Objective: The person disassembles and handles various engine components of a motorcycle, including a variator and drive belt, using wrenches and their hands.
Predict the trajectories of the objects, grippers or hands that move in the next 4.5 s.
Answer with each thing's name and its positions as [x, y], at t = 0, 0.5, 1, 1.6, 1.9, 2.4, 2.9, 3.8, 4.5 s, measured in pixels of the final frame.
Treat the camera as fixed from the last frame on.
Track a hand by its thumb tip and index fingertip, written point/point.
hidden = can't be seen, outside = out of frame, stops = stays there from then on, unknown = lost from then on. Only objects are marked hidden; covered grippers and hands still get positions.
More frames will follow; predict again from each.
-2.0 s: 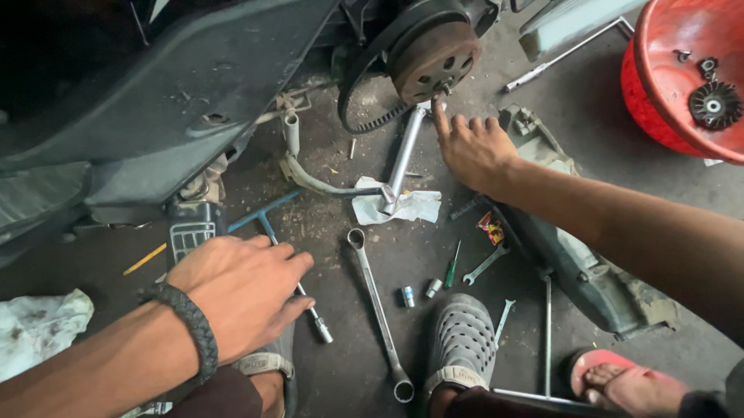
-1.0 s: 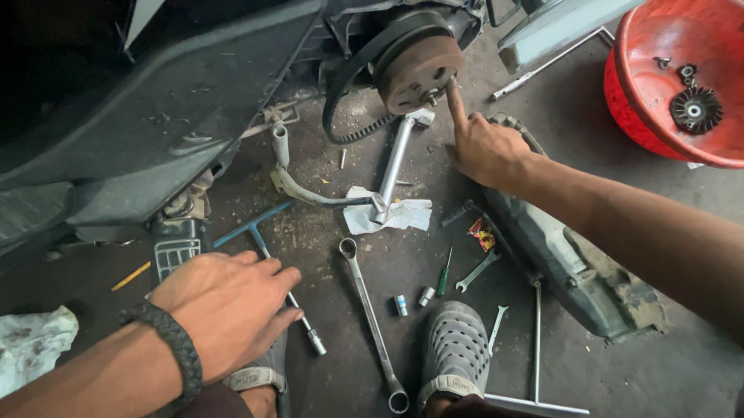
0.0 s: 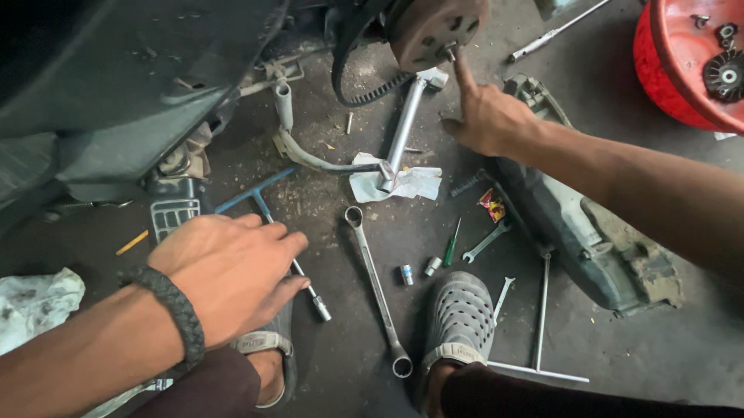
rusty round clutch bell: [438, 29] [430, 41] [410, 51] [408, 56] [408, 58] [428, 34] [447, 51] [454, 58] [456, 54]
left hand: [296, 288]/[285, 253] [298, 285]/[289, 250] [293, 282]/[283, 243] [289, 281]/[278, 245] [290, 281]/[279, 245] [287, 285]/[277, 251] [301, 298]/[299, 258] [303, 302]/[292, 268] [302, 299]/[291, 267]
right hand: [448, 128]/[469, 48] [443, 105]/[460, 32] [431, 132]/[433, 54] [448, 108]/[463, 50] [433, 132]/[433, 56] [441, 108]/[475, 19] [433, 152]/[442, 71] [440, 126]/[476, 54] [429, 155]/[442, 79]

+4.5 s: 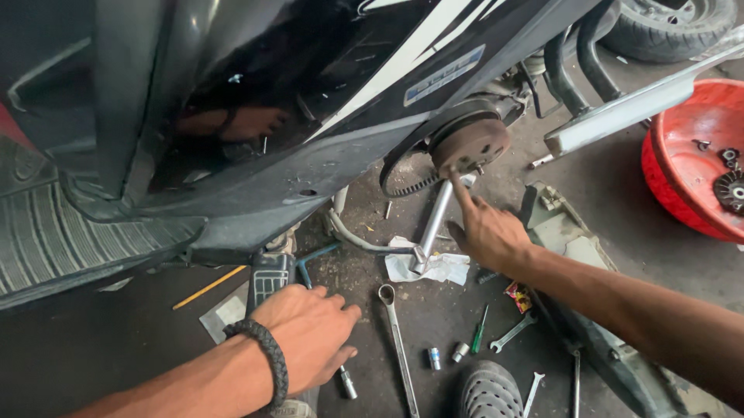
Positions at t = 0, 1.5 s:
rusty round clutch bell: [471, 146] [458, 133]
right hand: [452, 230]/[460, 169] [459, 264]/[449, 249]

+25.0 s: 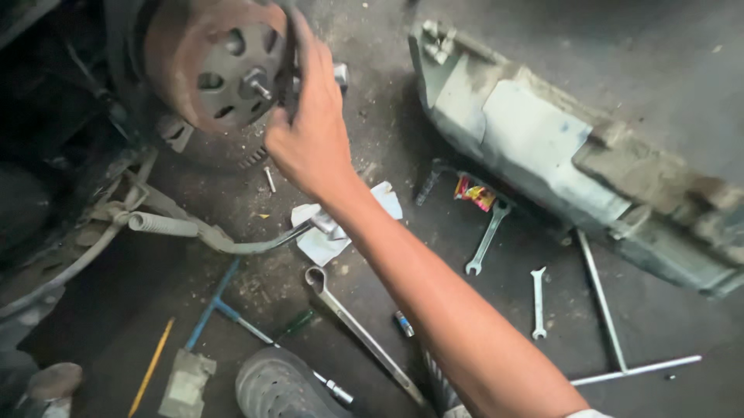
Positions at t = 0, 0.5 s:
rusty round clutch bell: [221, 64] [237, 75]
right hand: [287, 108]/[298, 16] [303, 271]/[286, 253]

